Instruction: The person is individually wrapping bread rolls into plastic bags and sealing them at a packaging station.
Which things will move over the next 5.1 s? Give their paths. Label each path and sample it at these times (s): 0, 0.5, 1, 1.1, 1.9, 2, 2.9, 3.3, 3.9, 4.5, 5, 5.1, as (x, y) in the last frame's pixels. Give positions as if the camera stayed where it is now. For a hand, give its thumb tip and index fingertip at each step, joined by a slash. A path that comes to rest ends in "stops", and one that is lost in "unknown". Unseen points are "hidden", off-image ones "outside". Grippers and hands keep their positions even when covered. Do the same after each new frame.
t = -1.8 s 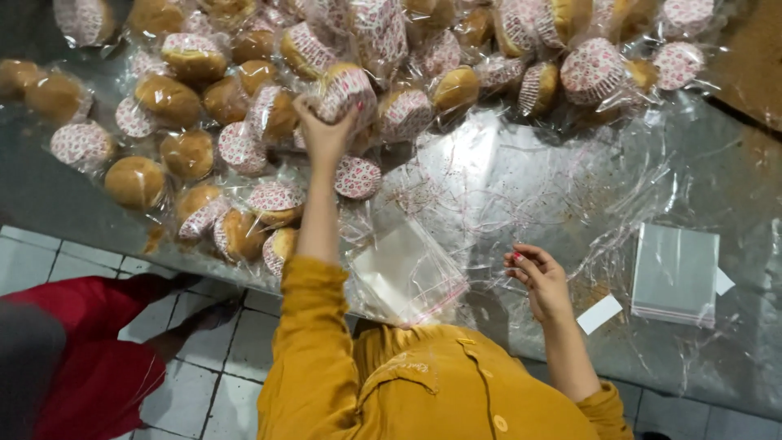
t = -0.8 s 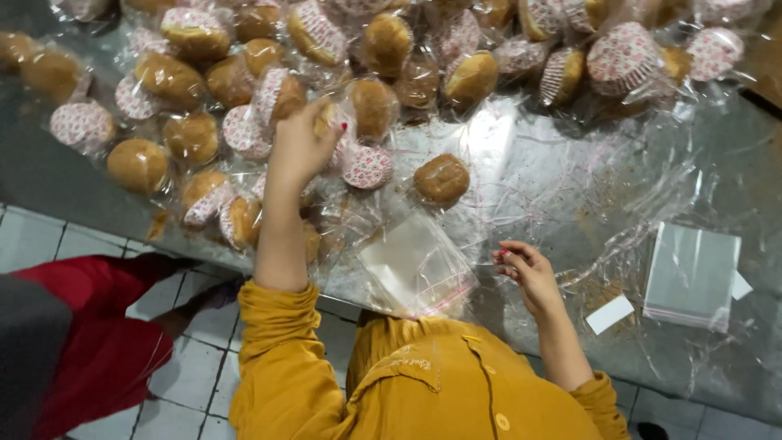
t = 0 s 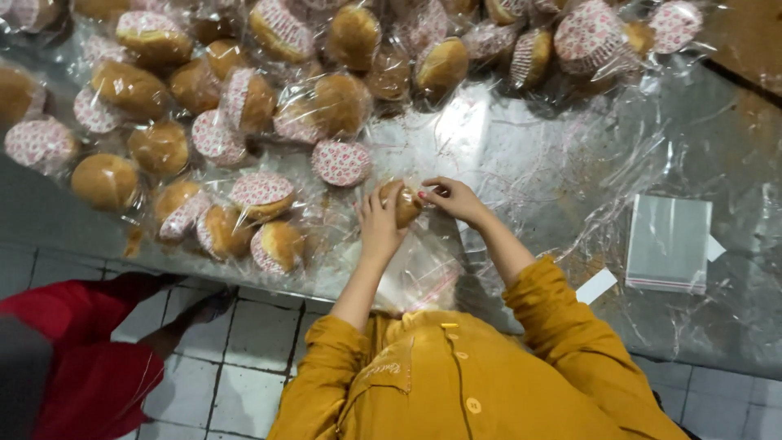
bagged bread roll in patterned paper cup: (398, 203) outside (189, 69) stops
bagged bread roll in patterned paper cup: (441, 66) (443, 63) (477, 209) (509, 229) (596, 375) (585, 369) (606, 266) (566, 191) (491, 250) (490, 264) (310, 115) (263, 33)
left hand: (411, 231)/(399, 182) (272, 40)/(238, 34) (443, 229)/(465, 165) (474, 257)/(481, 194) (624, 327)/(656, 306) (613, 311)/(643, 292) (544, 289)/(552, 287) (518, 172)/(528, 185) (469, 236)/(467, 213) (470, 245)/(448, 210) (345, 166)/(327, 140) (285, 135)/(282, 110)
right hand: (421, 193)/(425, 178) (421, 112)/(436, 68) (499, 169)/(484, 140) (543, 204)/(539, 143) (542, 386)/(638, 299) (545, 382)/(642, 297) (663, 330)/(661, 329) (645, 225)/(620, 211) (529, 257)/(530, 233) (525, 264)/(538, 246) (524, 151)/(540, 137) (544, 87)/(585, 70)

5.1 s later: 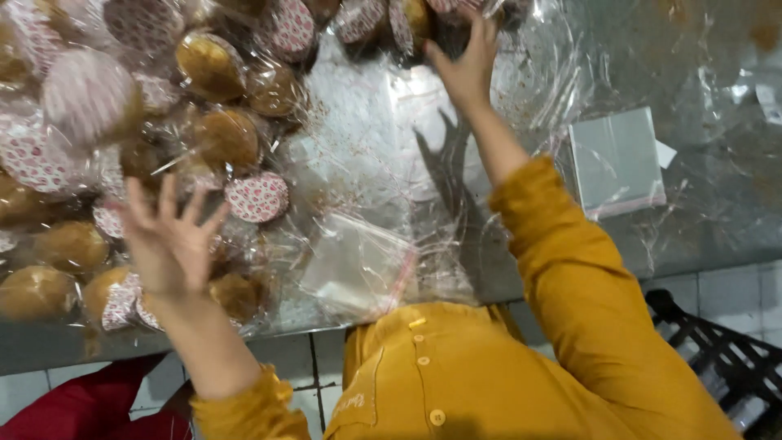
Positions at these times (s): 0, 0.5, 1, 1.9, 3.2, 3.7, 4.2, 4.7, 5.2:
bagged bread roll in patterned paper cup: (459, 10) (464, 2) (426, 257) (452, 336) (448, 253) (436, 251) (432, 224) (381, 253) (75, 145)
left hand: (122, 215)/(136, 176) (345, 260)/(340, 229) (419, 260)/(384, 202) (395, 232)/(407, 219) (389, 211)/(402, 211) (397, 251)/(393, 230) (407, 217)/(392, 187) (402, 248)/(365, 215) (91, 163)/(71, 158)
right hand: (426, 45)/(461, 12) (443, 37)/outside (440, 294)/(505, 202) (445, 340)/(484, 238) (502, 215)/(493, 207) (480, 250)/(469, 228) (455, 218)/(457, 193) (414, 266)/(412, 272) (424, 248)/(418, 244)

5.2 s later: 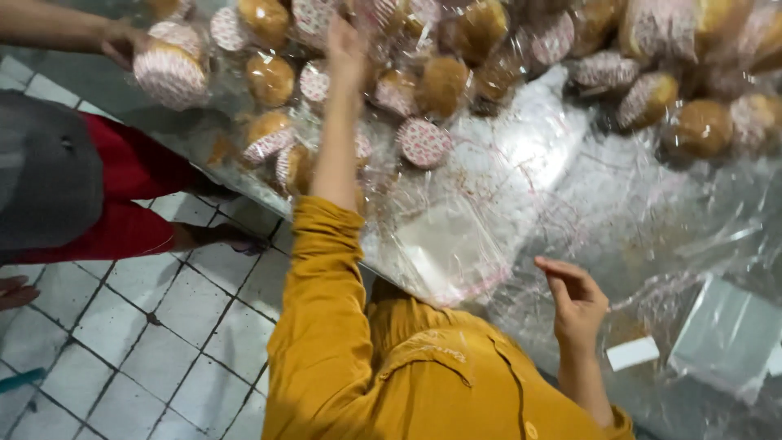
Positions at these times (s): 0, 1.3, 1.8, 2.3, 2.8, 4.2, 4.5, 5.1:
bagged bread roll in patterned paper cup: (373, 15) (457, 82) stops
bagged bread roll in patterned paper cup: hidden (565, 350) (591, 318) (609, 290) (592, 242) (529, 273) (532, 262) (561, 245)
left hand: (367, 34)/(341, 22) (653, 296)/(661, 295) (444, 113)/(463, 109) (606, 255)/(614, 247) (547, 202)/(554, 216) (495, 246)/(503, 230) (501, 234)/(512, 218) (535, 255)/(546, 251)
right hand: (553, 274)/(550, 268) (534, 370)/(629, 294) (590, 337)/(690, 297) (645, 316)/(672, 293) (654, 287)/(637, 265) (577, 303)/(572, 275) (578, 286)/(583, 251) (591, 266)/(600, 261)

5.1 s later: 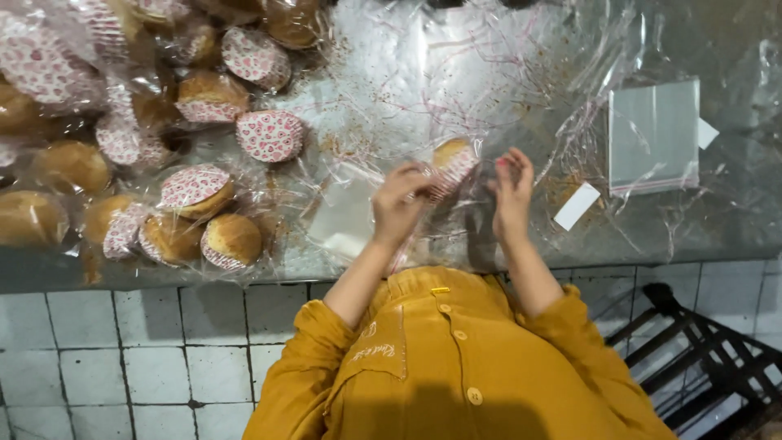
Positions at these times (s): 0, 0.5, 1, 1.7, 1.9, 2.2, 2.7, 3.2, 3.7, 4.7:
bagged bread roll in patterned paper cup: (451, 167) (347, 133) hidden hidden hidden hidden hidden hidden hidden hidden
bagged bread roll in patterned paper cup: outside outside outside (431, 139) (457, 222) (497, 247) (508, 314) (520, 258) (469, 197) (446, 203)
left hand: (435, 190)/(440, 183) (381, 262)/(391, 238) (378, 252)/(385, 226) (406, 192)/(423, 123) (438, 254)/(454, 174) (469, 274)/(435, 183) (548, 234)/(554, 227) (376, 183)/(380, 150) (416, 219)/(423, 211) (423, 212)/(408, 166)
right hand: (495, 164)/(503, 151) (342, 135)/(333, 107) outside (456, 109)/(445, 95) (485, 178)/(473, 140) (493, 287)/(527, 173) (485, 340)/(547, 216) (524, 274)/(606, 175) (543, 228)/(536, 212) (472, 204)/(478, 191)

